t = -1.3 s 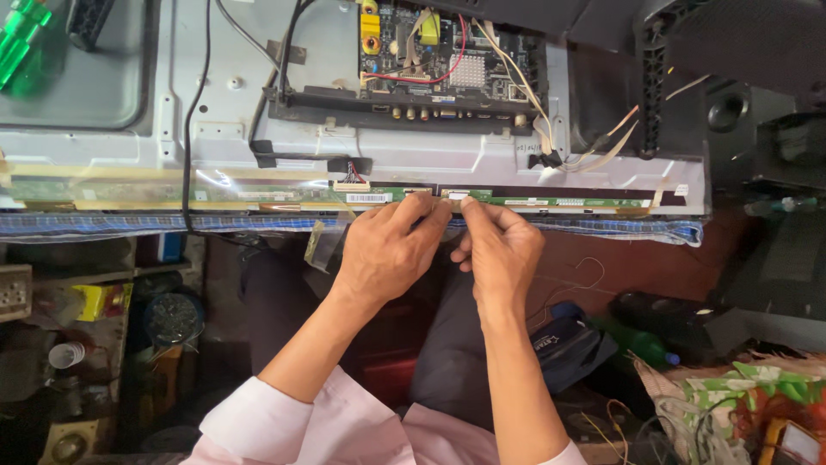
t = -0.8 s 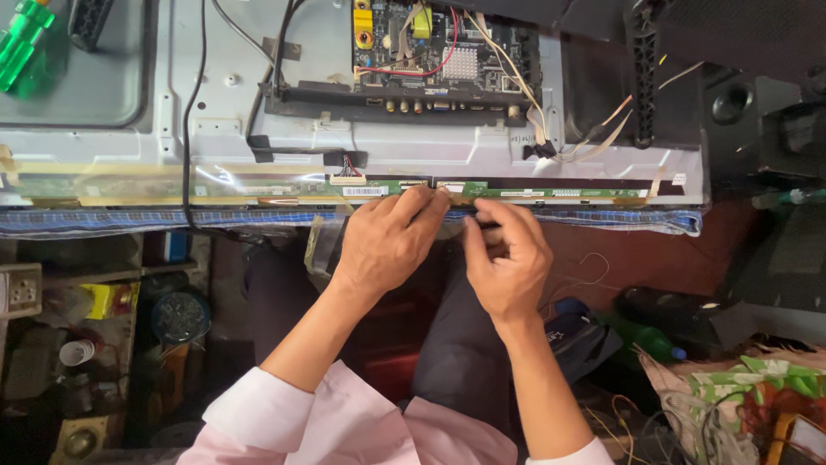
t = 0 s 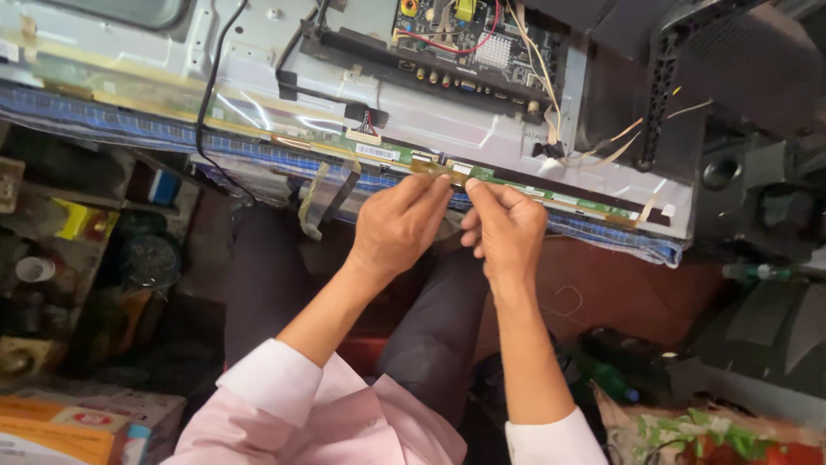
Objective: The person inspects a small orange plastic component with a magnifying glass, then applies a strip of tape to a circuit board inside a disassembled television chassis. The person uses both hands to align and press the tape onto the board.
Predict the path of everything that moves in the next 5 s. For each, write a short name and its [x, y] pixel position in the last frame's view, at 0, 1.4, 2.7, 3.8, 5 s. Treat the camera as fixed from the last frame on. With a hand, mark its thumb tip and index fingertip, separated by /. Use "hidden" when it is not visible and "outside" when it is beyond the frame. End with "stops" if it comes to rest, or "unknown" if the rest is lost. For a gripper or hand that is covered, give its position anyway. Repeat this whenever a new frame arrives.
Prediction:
left hand: [445, 194]/[445, 177] [451, 175]/[453, 197] [449, 192]/[444, 162] [441, 193]/[440, 164] [439, 192]/[438, 164]
right hand: [475, 184]/[468, 191] [473, 177]/[464, 187] [469, 180]/[464, 185] [463, 175]/[456, 189] [459, 176]/[455, 187]

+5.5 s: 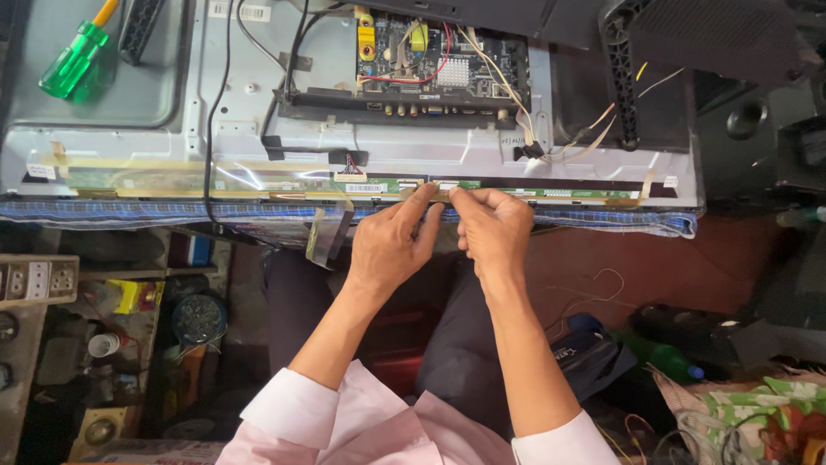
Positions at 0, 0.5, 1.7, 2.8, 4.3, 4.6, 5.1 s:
left hand: [438, 209]/[431, 184] [438, 207]/[431, 184] [438, 210]/[433, 182] [437, 210]/[440, 192] [416, 224]/[417, 202] [413, 214]/[408, 197] [404, 221]/[389, 196]
right hand: [455, 189]/[455, 201] [456, 191]/[452, 200] [459, 191]/[454, 198] [456, 199]/[451, 204] [467, 193]/[472, 181] [461, 190]/[462, 175] [460, 180]/[459, 169]

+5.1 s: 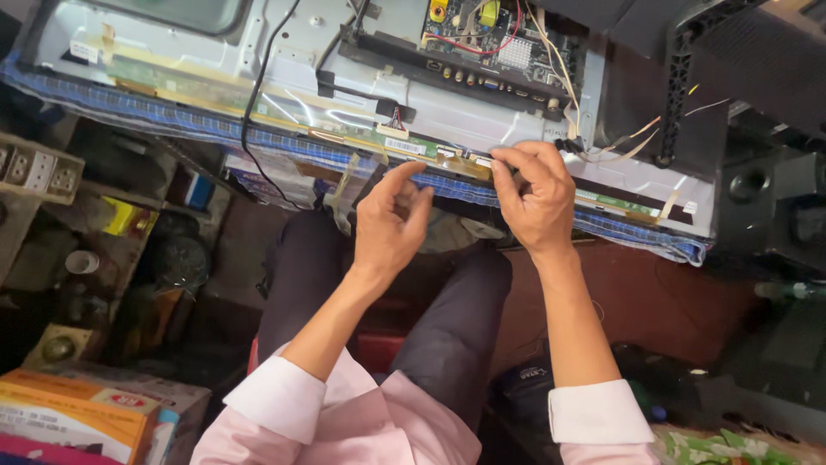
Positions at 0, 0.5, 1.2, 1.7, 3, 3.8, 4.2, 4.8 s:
small amber flex ribbon strip: [463, 167] [466, 167] [469, 169] [462, 168] [441, 161] [460, 168] [458, 170] [456, 175]
clear film strip with black and tan tape: [351, 187] [333, 163] [360, 203] [347, 185] stops
left hand: [430, 193]/[421, 164] [341, 185]/[322, 172] [418, 196]/[424, 195] [447, 187]/[444, 157] [438, 181]/[441, 158] [444, 183]/[431, 149] [441, 184]/[432, 152] [435, 195]/[433, 184]
right hand: [495, 164]/[497, 152] [496, 165]/[498, 155] [503, 188]/[508, 181] [488, 175]/[484, 181] [454, 161]/[464, 160] [490, 180]/[495, 180] [485, 170]/[481, 180] [467, 178]/[475, 172]

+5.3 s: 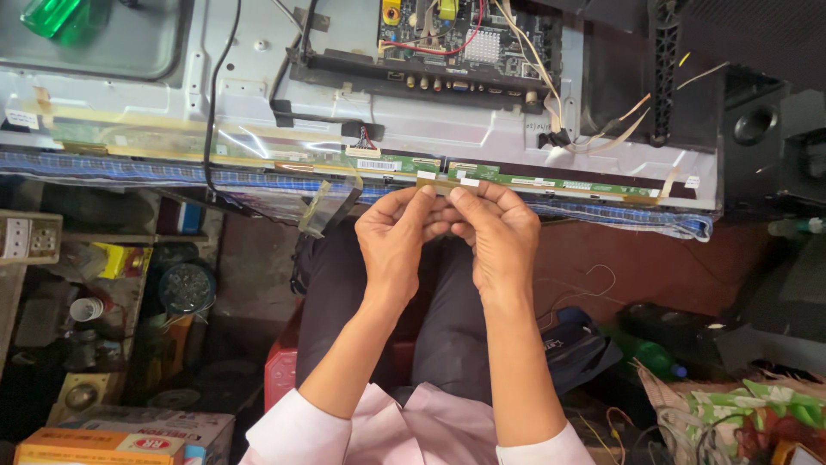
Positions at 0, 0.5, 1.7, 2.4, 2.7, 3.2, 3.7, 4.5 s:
right hand: [461, 192]/[464, 183] [469, 189]/[465, 192] [472, 182]/[464, 192] stops

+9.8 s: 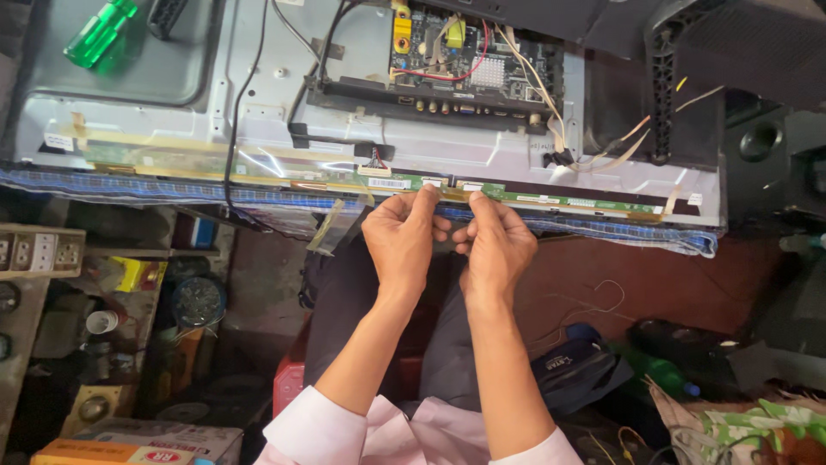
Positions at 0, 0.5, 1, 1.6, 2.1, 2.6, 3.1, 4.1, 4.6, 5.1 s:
small amber flex ribbon strip: [453, 194] [451, 195] [452, 195] [451, 195] [450, 195] [452, 196] [451, 196] [473, 175] [474, 184] [454, 198]
left hand: [429, 185]/[437, 200] [428, 186]/[437, 201] [428, 187]/[436, 202] [428, 186]/[437, 199] [428, 187]/[436, 200] [428, 187]/[436, 201] [429, 187]/[437, 201] [203, 130]/[179, 120] unknown
right hand: [479, 195]/[474, 205] [477, 196]/[471, 205] [478, 195]/[471, 205] [478, 195]/[468, 200] [480, 192]/[471, 207] [479, 193]/[469, 205] [479, 192]/[470, 204] [494, 174]/[496, 187] [495, 183]/[497, 193] [485, 197]/[480, 209]

